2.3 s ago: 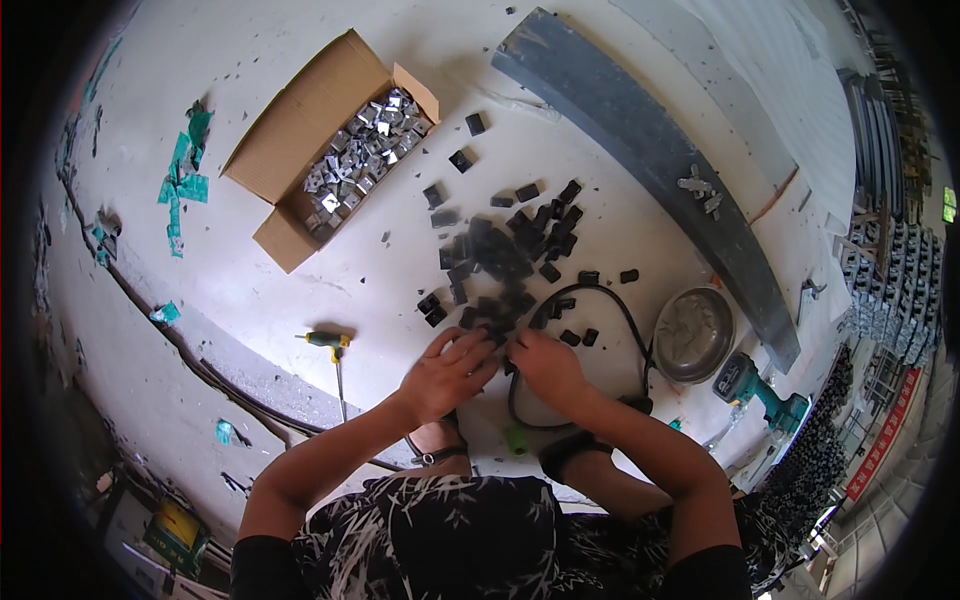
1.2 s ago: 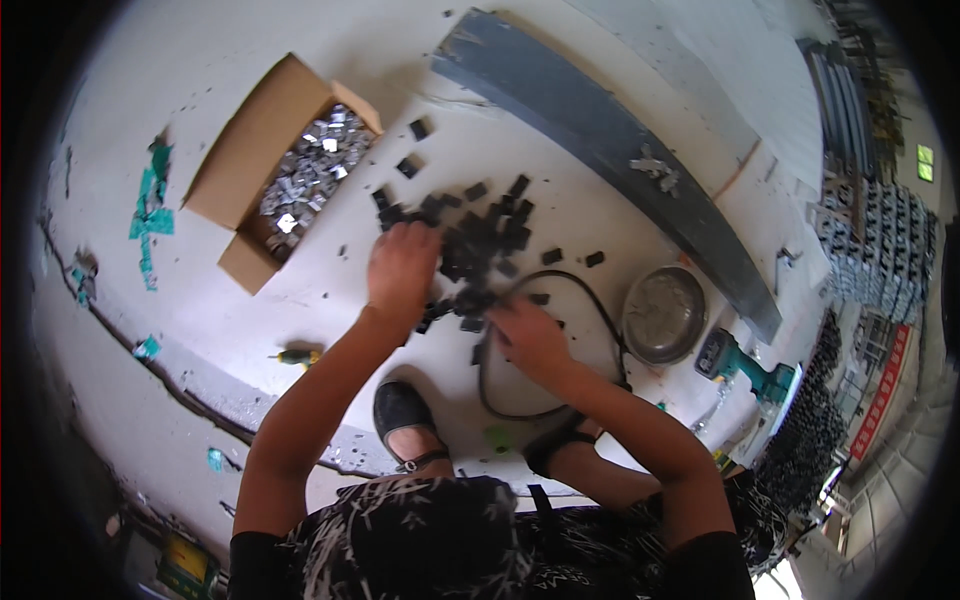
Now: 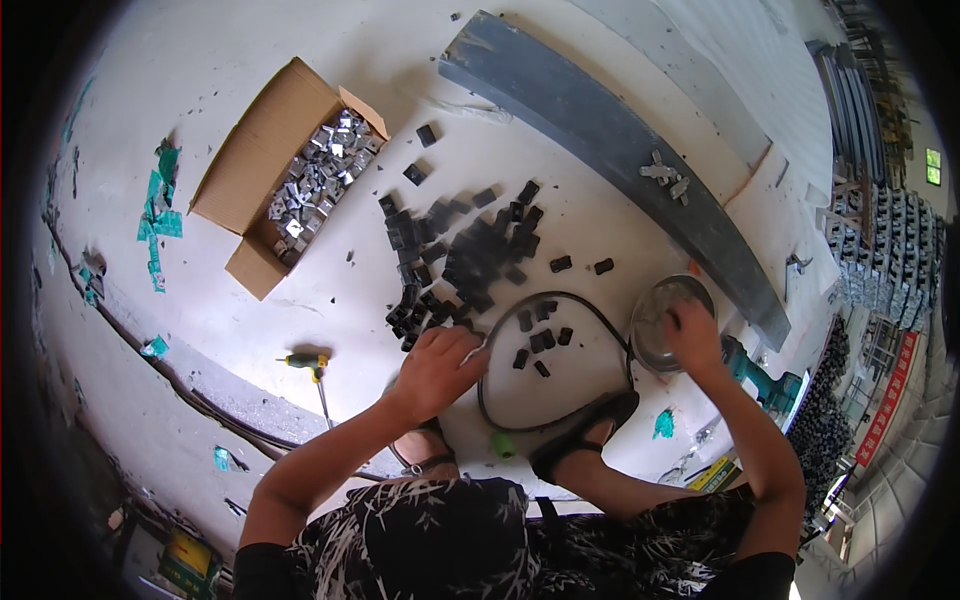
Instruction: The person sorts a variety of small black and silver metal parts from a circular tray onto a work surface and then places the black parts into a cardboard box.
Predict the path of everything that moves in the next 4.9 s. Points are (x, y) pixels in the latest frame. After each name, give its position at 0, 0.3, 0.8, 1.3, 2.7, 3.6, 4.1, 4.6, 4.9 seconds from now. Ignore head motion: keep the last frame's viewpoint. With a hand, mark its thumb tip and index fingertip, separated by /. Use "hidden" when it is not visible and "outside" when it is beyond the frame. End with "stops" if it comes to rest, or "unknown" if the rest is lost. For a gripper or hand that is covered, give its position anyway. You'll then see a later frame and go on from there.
large bunch of black parts: (462, 262) (454, 262) (462, 247) (468, 242) (462, 264) (470, 260) (465, 248) (456, 266) (413, 251)
left hand: (473, 370)/(484, 355) (456, 363)/(468, 349) (470, 283)/(480, 266) (484, 277)/(492, 266) (504, 374)/(511, 366) (446, 329)/(414, 255) (416, 340)/(393, 256) (453, 297)/(432, 226) (414, 284)/(383, 217)
right hand: (668, 317)/(671, 313) (578, 373)/(573, 338) (528, 368)/(525, 345) (515, 343)/(520, 310) (559, 270)/(573, 247) (518, 307)/(529, 236) (522, 289)/(511, 196) (464, 292)/(443, 236) (412, 277)/(385, 222)

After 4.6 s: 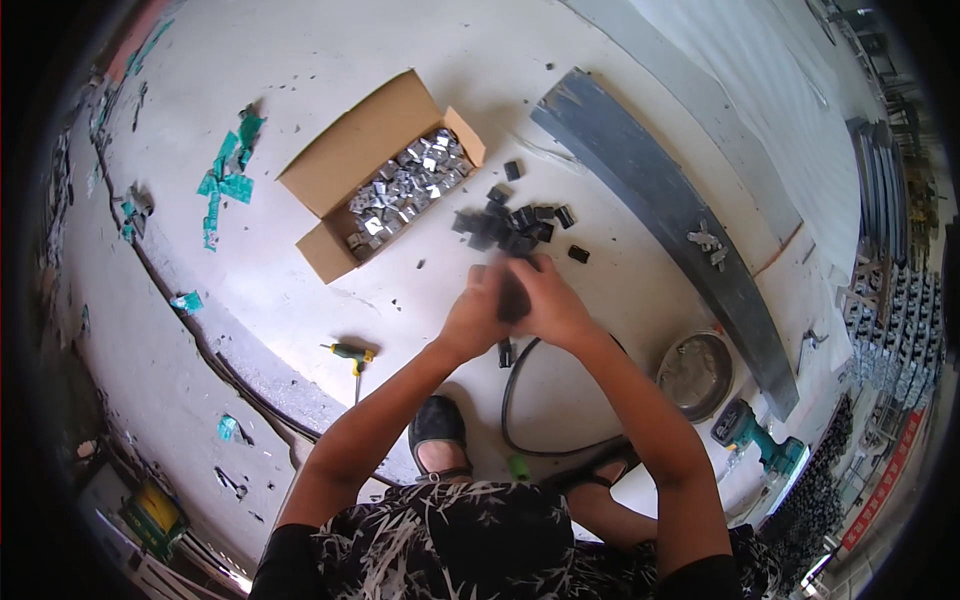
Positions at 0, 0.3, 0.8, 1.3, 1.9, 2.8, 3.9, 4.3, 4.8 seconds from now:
large bunch of black parts: (511, 295) (480, 273) (399, 194) (399, 194) (399, 194) (383, 186) (376, 193) (382, 181) (382, 181)
handful of black parts: (514, 228) (514, 228) (514, 228) (492, 227) (466, 238) (412, 158) hidden hidden hidden
left hand: (506, 323)/(500, 254) (479, 303)/(463, 235) (391, 277)/(371, 226) (469, 272)/(463, 204) (462, 261)/(456, 223) (439, 230)/(443, 185) (375, 238)/(348, 196) (392, 270)/(384, 226) (393, 263)/(391, 231)
right hand: (517, 320)/(509, 265) (479, 295)/(467, 240) (515, 226)/(522, 175) (499, 273)/(505, 206) (465, 264)/(468, 215) (446, 155)/(431, 123) (415, 207)/(414, 160) (415, 248)/(407, 195) (527, 188)/(526, 159)

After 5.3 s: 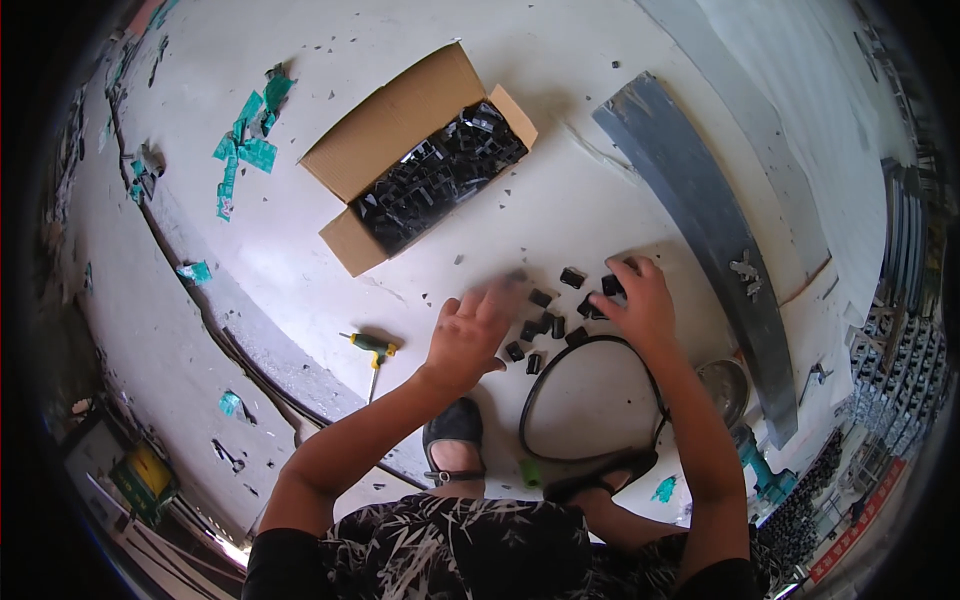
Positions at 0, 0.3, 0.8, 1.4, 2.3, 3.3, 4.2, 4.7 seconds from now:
handful of black parts: (558, 315) (557, 311) (532, 299) (418, 198) hidden hidden hidden hidden
few small black clips: hidden hidden (557, 262) (557, 262) (543, 262) (536, 366) (454, 166) (426, 161)
few small black clips: hidden hidden hidden (510, 333) (510, 333) (467, 312) (406, 178) (396, 162)
left hand: (499, 368)/(518, 287) (529, 338)/(541, 276) (524, 309)/(535, 260) (409, 227)/(400, 171) (477, 294)/(489, 270) (487, 324)/(491, 307) (389, 177)/(397, 168) (377, 166)/(388, 150)
right hand: (601, 295)/(610, 267) (556, 345)/(571, 284) (527, 323)/(534, 284) (469, 222)/(461, 187) (541, 278)/(536, 257) (529, 379)/(538, 367) (468, 160)/(452, 147) (467, 151)/(438, 135)

